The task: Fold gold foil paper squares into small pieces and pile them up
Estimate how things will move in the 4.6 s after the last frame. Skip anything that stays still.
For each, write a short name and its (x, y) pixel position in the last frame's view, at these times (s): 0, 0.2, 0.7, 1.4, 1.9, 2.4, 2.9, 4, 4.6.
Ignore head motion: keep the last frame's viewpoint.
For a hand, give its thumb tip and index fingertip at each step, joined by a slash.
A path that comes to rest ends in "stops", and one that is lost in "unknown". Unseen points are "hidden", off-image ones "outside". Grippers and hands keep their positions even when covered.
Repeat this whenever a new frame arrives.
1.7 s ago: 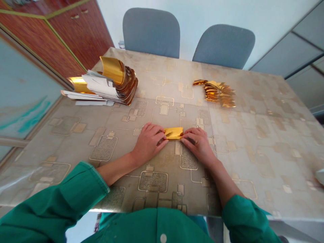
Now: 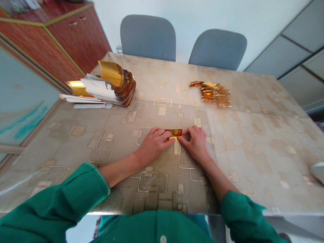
gold foil paper square: (174, 134) (175, 134) (172, 134) (172, 133) (172, 133) (171, 134) (171, 134) (171, 137) (172, 141)
left hand: (170, 142)/(174, 140) (171, 144)/(174, 141) (169, 146)/(173, 141) (172, 150)/(172, 139) (168, 155)/(170, 142) (163, 147)/(165, 142) (164, 149)/(166, 144) (163, 143)/(166, 135) (161, 145)/(166, 141)
right hand: (180, 135)/(184, 136) (181, 135)/(182, 137) (179, 146)/(175, 138) (177, 147)/(176, 137) (177, 150)/(175, 139) (180, 147)/(177, 140) (181, 146)/(178, 142) (180, 137)/(177, 138) (179, 144)/(174, 144)

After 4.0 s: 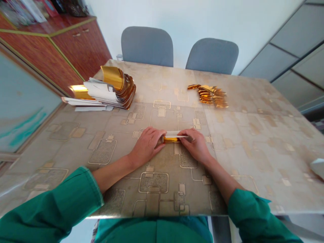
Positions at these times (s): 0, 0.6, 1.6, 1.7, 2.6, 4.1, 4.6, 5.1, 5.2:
gold foil paper square: (172, 137) (172, 141) (173, 145) (173, 145) (174, 145) (174, 148) stops
left hand: (163, 143)/(166, 136) (162, 146)/(167, 141) (167, 150)/(170, 150) (168, 150)/(169, 150) (169, 151)/(171, 150) (166, 149)/(173, 142) stops
right hand: (180, 137)/(177, 138) (179, 144)/(175, 144) (187, 145)/(177, 146) (189, 144)/(179, 146) (183, 141)/(181, 130) (179, 139)/(176, 141) (180, 141)/(175, 142) (182, 144)/(172, 141) (181, 145)/(173, 141)

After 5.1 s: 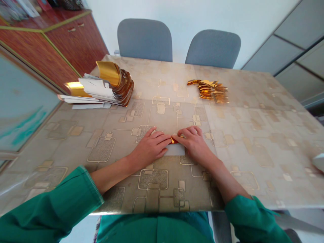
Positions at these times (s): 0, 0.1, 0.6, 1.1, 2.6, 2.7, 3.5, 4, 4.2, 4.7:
gold foil paper square: (174, 144) (174, 144) (173, 145) (173, 140) (174, 135) stops
left hand: (167, 147)/(172, 141) (166, 147)/(172, 141) (165, 146)/(168, 140) (168, 150)/(167, 141) (168, 144)/(173, 144) (169, 143)/(173, 144) (170, 142)/(171, 142) (173, 140)/(171, 140) stops
right hand: (181, 140)/(171, 138) (181, 141)/(172, 138) (191, 138)/(179, 138) (185, 143)/(173, 139) (175, 147)/(172, 144) (175, 146)/(173, 144) (176, 145)/(176, 147) (176, 144)/(176, 146) (177, 143)/(178, 146) (177, 145)/(180, 147)

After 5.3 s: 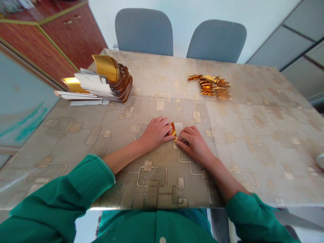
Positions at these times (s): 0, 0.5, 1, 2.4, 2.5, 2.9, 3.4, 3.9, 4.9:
left hand: (174, 138)/(168, 135) (175, 136)/(168, 134) (175, 135)/(169, 133) (170, 145)/(174, 141) (169, 146)/(174, 142) (173, 143)/(176, 141) (173, 138)/(173, 138) (168, 141)/(170, 140) (165, 146)/(172, 141)
right hand: (177, 141)/(180, 144) (176, 142)/(177, 145) (175, 142)/(174, 144) (176, 142)/(177, 144) (177, 141)/(177, 144) (183, 136)/(178, 138) (178, 143)/(176, 136) (179, 140)/(177, 140) (174, 135)/(177, 137)

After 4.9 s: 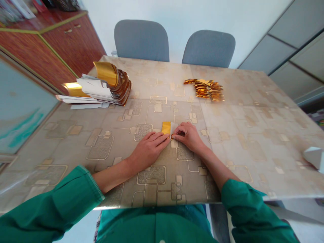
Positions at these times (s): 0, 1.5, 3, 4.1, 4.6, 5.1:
left hand: (163, 146)/(170, 141) (162, 145)/(171, 140) (164, 141)/(172, 138) (169, 133)/(166, 132) (167, 136)/(166, 137) (168, 135)/(166, 133)

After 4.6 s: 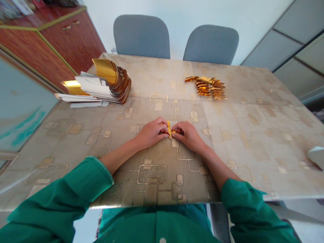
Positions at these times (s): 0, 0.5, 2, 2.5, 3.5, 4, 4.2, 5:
left hand: (167, 135)/(167, 136) (169, 134)/(167, 132) (168, 152)/(173, 141) (167, 153)/(174, 138) (167, 151)/(173, 140) (162, 144)/(168, 140) (163, 140)/(167, 140) (163, 139)/(167, 133)
right hand: (172, 134)/(173, 134) (171, 135)/(173, 133) (173, 134)/(174, 134) (173, 133)/(174, 132) (179, 128)/(180, 125) (180, 131)/(171, 130) (179, 131)/(173, 131) (173, 133)/(169, 128)

